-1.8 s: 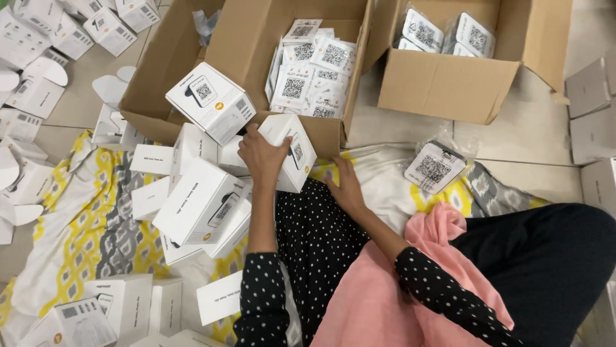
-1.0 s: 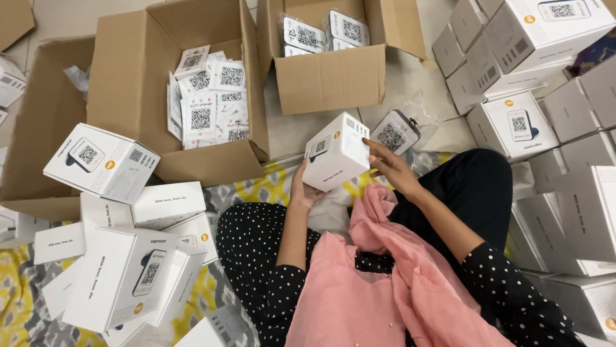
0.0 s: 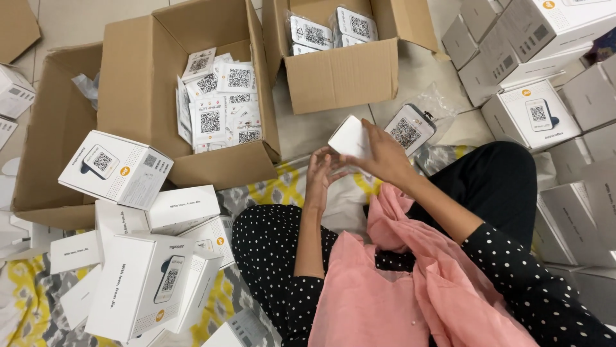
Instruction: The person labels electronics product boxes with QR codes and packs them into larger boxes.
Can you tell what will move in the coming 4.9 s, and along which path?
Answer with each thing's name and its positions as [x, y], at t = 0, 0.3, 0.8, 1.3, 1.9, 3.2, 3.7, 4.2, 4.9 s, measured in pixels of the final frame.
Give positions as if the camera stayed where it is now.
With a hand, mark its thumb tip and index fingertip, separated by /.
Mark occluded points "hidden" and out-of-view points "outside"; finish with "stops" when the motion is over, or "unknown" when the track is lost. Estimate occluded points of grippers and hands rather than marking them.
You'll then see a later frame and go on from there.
white product box with hinged lid: [350, 141] [351, 133] [346, 137] [346, 144] [342, 154] [358, 144] [360, 140] [341, 136] [338, 136]
left hand: [329, 155]/[330, 149] [338, 156]/[339, 144] [356, 165]/[320, 138] [355, 166]/[326, 139] [337, 163]/[323, 154] [349, 178]/[335, 161] [342, 182]/[335, 162] [334, 183]/[327, 168] [343, 170]/[341, 161]
right hand: [349, 160]/[363, 123] [353, 166]/[365, 126] [351, 160]/[362, 131] [354, 167]/[362, 137] [355, 133]/[350, 123] [359, 179]/[349, 149] [359, 171]/[357, 144] [357, 159]/[344, 146] [399, 139]/[408, 127]

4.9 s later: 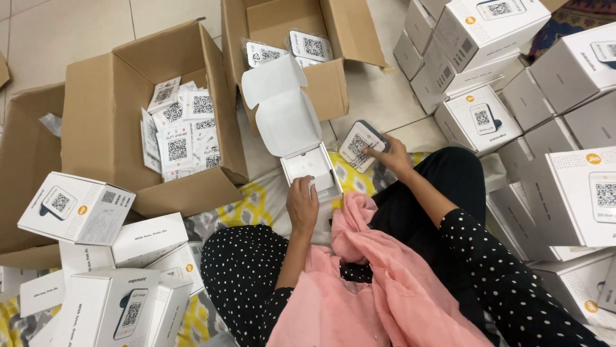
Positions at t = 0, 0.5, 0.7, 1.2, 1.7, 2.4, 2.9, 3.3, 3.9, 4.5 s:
plastic-wrapped QR code device: [362, 147] [376, 139] [338, 167] [317, 180] [314, 179] [315, 174] stops
left hand: [312, 186]/[310, 177] [308, 189]/[299, 169] [302, 183]/[281, 171] [298, 178]/[293, 172] [304, 179]/[297, 172] [306, 179]/[290, 168] [313, 184]/[291, 166] [310, 195]/[294, 172] [309, 189]/[295, 176] [307, 183]/[290, 172]
right hand: [364, 151]/[373, 139] [388, 121]/[380, 130] [344, 140]/[342, 151] [323, 158]/[330, 170] [327, 200]/[331, 163] [333, 201]/[333, 166] [332, 196]/[334, 163] [334, 197]/[330, 164] [333, 195]/[327, 152] [330, 192]/[328, 155]

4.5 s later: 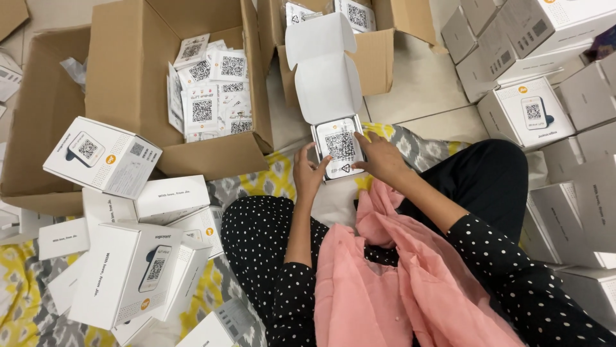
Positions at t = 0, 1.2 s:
left hand: [330, 158]/[314, 144] [232, 121]/[228, 94]
right hand: [354, 170]/[356, 131] [253, 137]/[254, 132]

